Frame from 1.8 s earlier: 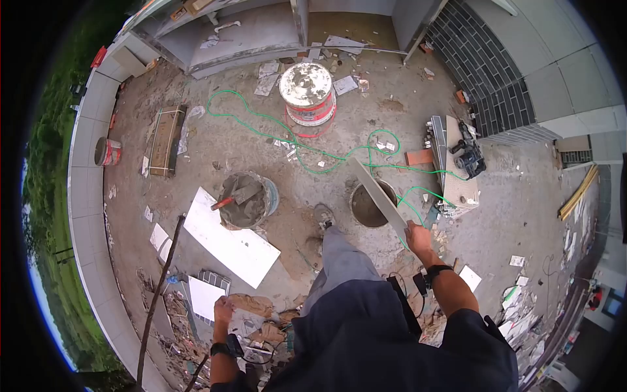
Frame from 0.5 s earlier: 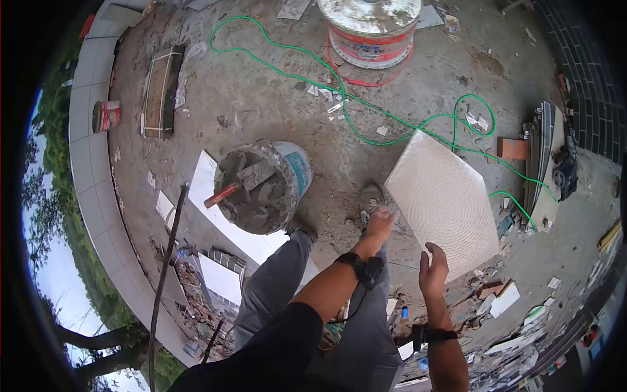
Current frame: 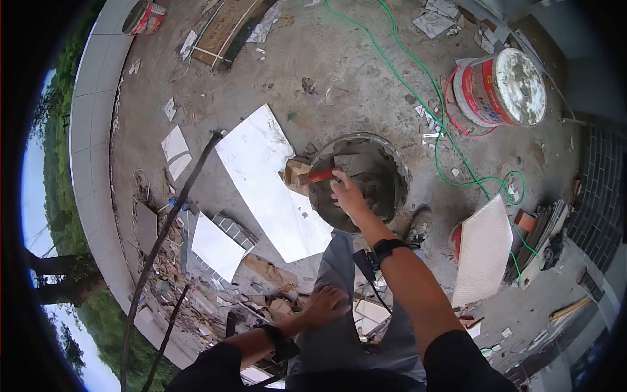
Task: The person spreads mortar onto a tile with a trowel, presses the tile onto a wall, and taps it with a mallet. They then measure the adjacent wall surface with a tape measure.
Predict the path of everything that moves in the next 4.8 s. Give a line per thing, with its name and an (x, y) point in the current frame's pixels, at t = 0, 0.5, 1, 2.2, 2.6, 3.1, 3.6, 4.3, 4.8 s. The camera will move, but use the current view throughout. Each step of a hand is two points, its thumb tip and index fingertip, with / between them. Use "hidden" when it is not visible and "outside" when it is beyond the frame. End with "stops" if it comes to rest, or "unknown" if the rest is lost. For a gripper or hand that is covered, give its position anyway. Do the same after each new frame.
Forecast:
red-handled trowel: (338, 171) (376, 209) (376, 150) (339, 243) (389, 209) (330, 182) (380, 223) (340, 196) (385, 187)
left hand: (349, 310)/(345, 298) (336, 295)/(335, 290) (334, 294)/(333, 290) (343, 297)/(341, 294) (332, 290)/(331, 288) (324, 292)/(323, 291) (339, 304)/(338, 303) (347, 305)/(345, 304) (350, 302)/(347, 300)
right hand: (331, 183)/(332, 179) (382, 232)/(385, 221) (390, 174)/(386, 161) (341, 247)/(339, 253) (379, 211)/(380, 216) (333, 202)/(336, 194) (392, 243)/(379, 224) (346, 229)/(340, 201) (376, 212)/(384, 210)

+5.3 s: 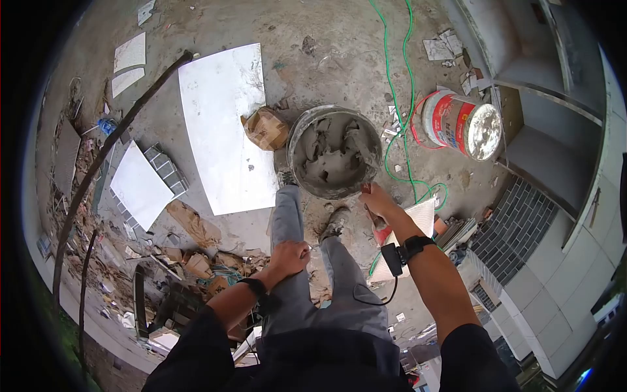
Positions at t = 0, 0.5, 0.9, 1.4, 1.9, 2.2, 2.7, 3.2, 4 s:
red-handled trowel: (366, 183) (369, 186) (348, 173) (314, 178) (351, 195) (390, 254) (412, 266) (372, 158) (333, 177)
left hand: (308, 251)/(305, 249) (304, 243)/(303, 240) (297, 231)/(296, 230) (297, 231)/(296, 229) (310, 261)/(310, 257) (314, 265)/(315, 261) (313, 264)/(313, 260) (305, 250)/(304, 246) (294, 233)/(294, 230)
right hand: (356, 193)/(363, 190) (372, 202)/(372, 199) (358, 190)/(358, 189) (305, 182)/(310, 184) (345, 219)/(350, 218) (389, 281)/(392, 277) (398, 288)/(403, 285) (376, 180)/(375, 175) (325, 193)/(327, 190)

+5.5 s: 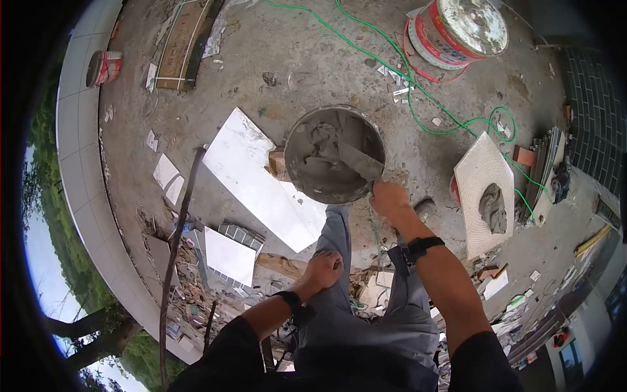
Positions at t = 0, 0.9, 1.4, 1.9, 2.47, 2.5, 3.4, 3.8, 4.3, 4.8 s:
red-handled trowel: (366, 167) (469, 237) (409, 210) (442, 247) (497, 253) (496, 253) (493, 239) (484, 224) (469, 218) (472, 244)
left hand: (341, 264)/(338, 262) (351, 270)/(350, 268) (358, 272)/(355, 271) (342, 265)/(339, 259) (398, 246)/(392, 242) (401, 243)/(395, 238) (364, 197)/(357, 196) (390, 207)/(383, 208) (389, 218)/(381, 217) (405, 221)/(397, 218)
right hand: (377, 198)/(381, 190) (467, 270)/(476, 261) (423, 245)/(429, 236) (446, 276)/(450, 265) (489, 265)/(488, 269) (489, 265)/(486, 268) (490, 249)/(482, 249) (477, 235)/(475, 240) (464, 234)/(459, 238) (464, 261)/(457, 263)

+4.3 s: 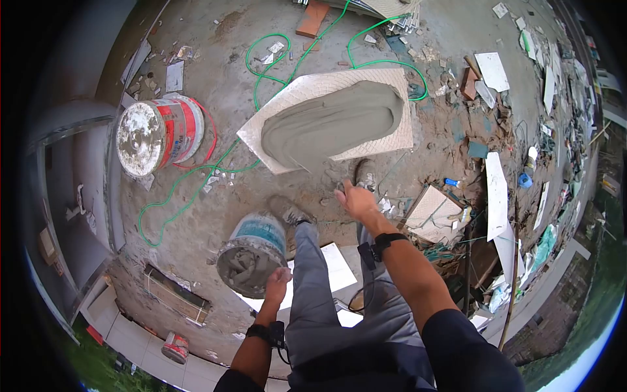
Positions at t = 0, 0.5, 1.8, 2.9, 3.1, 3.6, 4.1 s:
red-handled trowel: (325, 174) (372, 160) (408, 64) (274, 80) (308, 97) (236, 119) (233, 147)
left hand: (287, 271)/(289, 271) (294, 259)/(295, 259) (342, 242)/(342, 242) (347, 275)/(341, 270) (337, 278)/(332, 272) (323, 284)/(320, 279) (323, 289)/(319, 283)
right hand: (338, 190)/(349, 188) (387, 181)/(391, 186) (429, 85)/(435, 80) (285, 87)/(292, 97) (323, 103)/(328, 116) (249, 121)/(258, 130) (245, 151)/(256, 158)

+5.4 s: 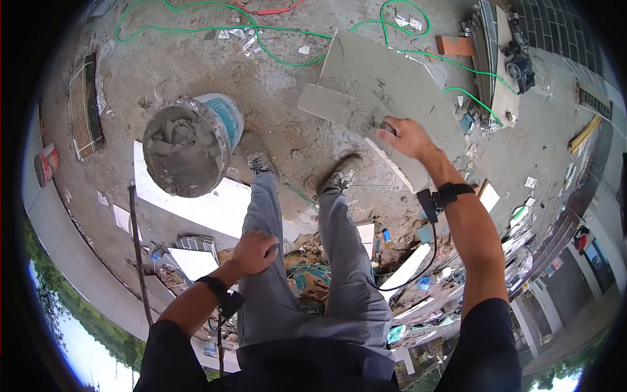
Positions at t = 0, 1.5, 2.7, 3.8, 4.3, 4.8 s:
red-handled trowel: (345, 111) (359, 158) (446, 170) (202, 162) (249, 174) (348, 161)
left hand: (274, 250)/(275, 243) (287, 259)/(286, 252) (265, 246)/(266, 241) (265, 259)/(263, 252) (274, 262)/(273, 255) (266, 255)/(265, 247)
right hand: (376, 132)/(387, 128) (344, 182)/(356, 178) (425, 179)/(426, 187) (243, 174)/(241, 168) (283, 207)/(282, 190) (341, 190)/(354, 182)

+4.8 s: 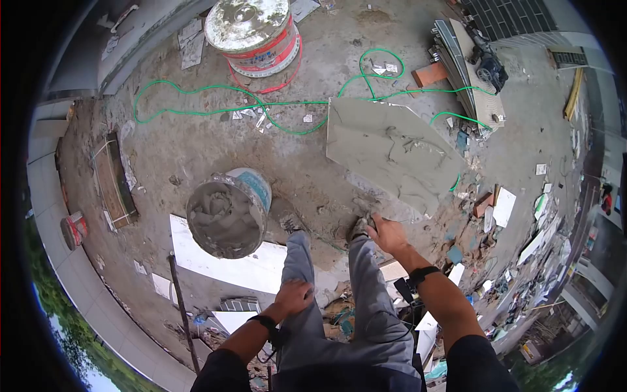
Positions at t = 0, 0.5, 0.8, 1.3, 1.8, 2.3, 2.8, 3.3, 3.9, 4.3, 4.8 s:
red-handled trowel: (364, 204) (400, 158) (377, 176) (399, 162) (367, 144) (419, 157) (401, 159) (439, 187) (411, 157) (398, 156) (453, 185)
right hand: (364, 228)/(373, 220) (399, 184)/(407, 183) (381, 201)/(383, 209) (401, 179)/(401, 188) (365, 164)/(374, 168) (414, 171)/(418, 181) (400, 180)/(402, 187) (435, 197)/(427, 204) (408, 172)/(406, 180) (395, 174)/(398, 182) (449, 198)/(447, 207)

